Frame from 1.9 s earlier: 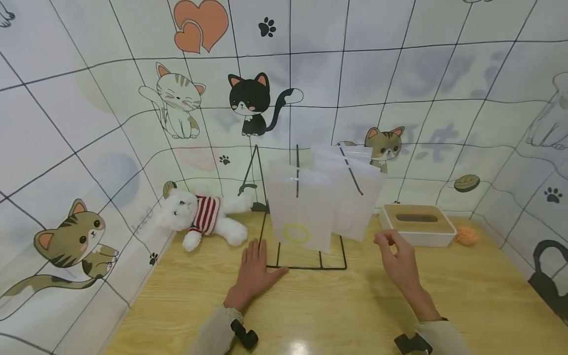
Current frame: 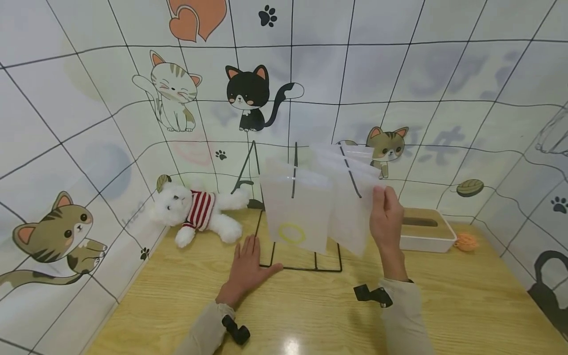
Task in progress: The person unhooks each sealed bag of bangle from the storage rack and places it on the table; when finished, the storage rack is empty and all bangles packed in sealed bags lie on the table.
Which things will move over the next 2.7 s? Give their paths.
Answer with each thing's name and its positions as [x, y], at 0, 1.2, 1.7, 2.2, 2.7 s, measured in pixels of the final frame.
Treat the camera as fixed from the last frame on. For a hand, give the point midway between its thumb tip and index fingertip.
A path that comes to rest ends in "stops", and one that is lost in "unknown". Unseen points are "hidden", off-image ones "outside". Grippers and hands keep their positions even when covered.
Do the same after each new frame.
translucent sealed bag with pale bangle: [352, 212] [365, 226] [371, 233] [380, 235] [422, 244]
right hand: [381, 195] [399, 196] [406, 199] [421, 200] [476, 209]

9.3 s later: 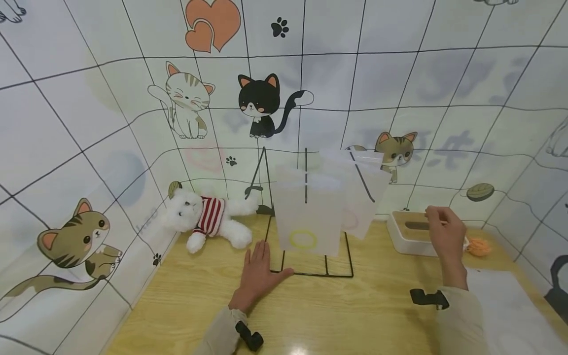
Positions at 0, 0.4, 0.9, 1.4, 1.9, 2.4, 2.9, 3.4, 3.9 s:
translucent sealed bag with purple-pink bangle: [362, 201] [362, 201] [362, 201] [362, 201] [361, 206] [368, 212] [372, 218] [375, 222] [377, 227]
right hand: [433, 209] [414, 193] [403, 181] [384, 183] [385, 184] [397, 188] [403, 188] [410, 189] [414, 194]

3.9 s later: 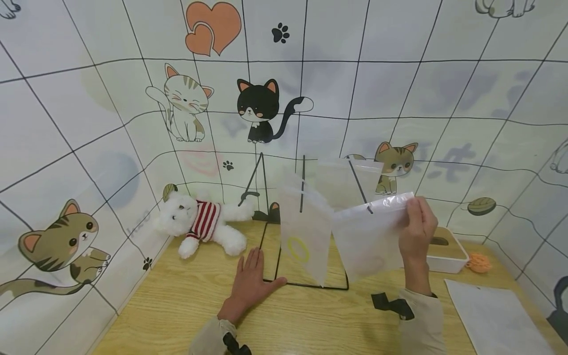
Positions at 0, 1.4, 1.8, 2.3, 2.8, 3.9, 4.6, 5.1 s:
translucent sealed bag with purple-pink bangle: [375, 239] [395, 251] [422, 269] [426, 289] [425, 298] [415, 319] stops
right hand: [414, 206] [446, 218] [473, 232] [475, 253] [470, 256] [437, 277] [436, 281] [444, 261]

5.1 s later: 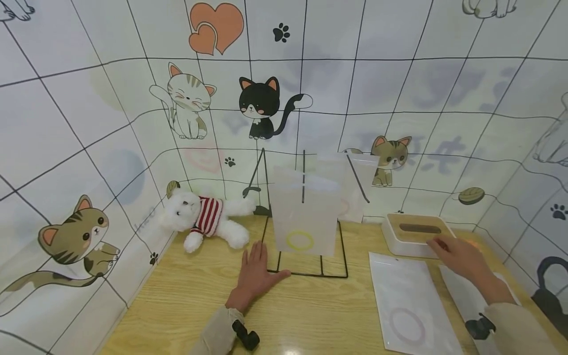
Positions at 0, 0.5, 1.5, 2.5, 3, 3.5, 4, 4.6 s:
translucent sealed bag with pink bangle: [351, 187] [351, 187] [351, 187] [351, 187] [350, 188] [350, 191] [357, 199] [362, 208]
right hand: [437, 248] [411, 212] [389, 150] [370, 168] [368, 166] [371, 169] [378, 174] [384, 182]

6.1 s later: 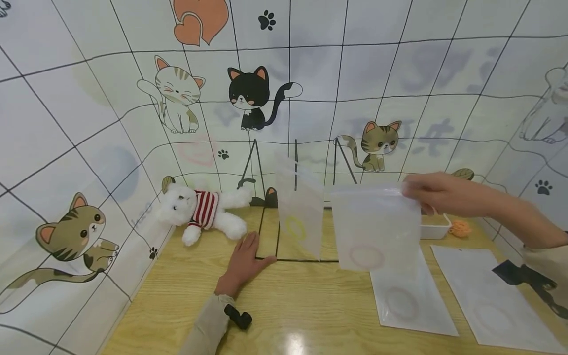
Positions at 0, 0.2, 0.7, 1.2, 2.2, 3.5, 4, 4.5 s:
translucent sealed bag with pink bangle: [375, 229] [379, 235] [362, 282] [348, 303] [335, 320] stops
right hand: [412, 200] [415, 209] [396, 247] [380, 265] [358, 293] [342, 252] stops

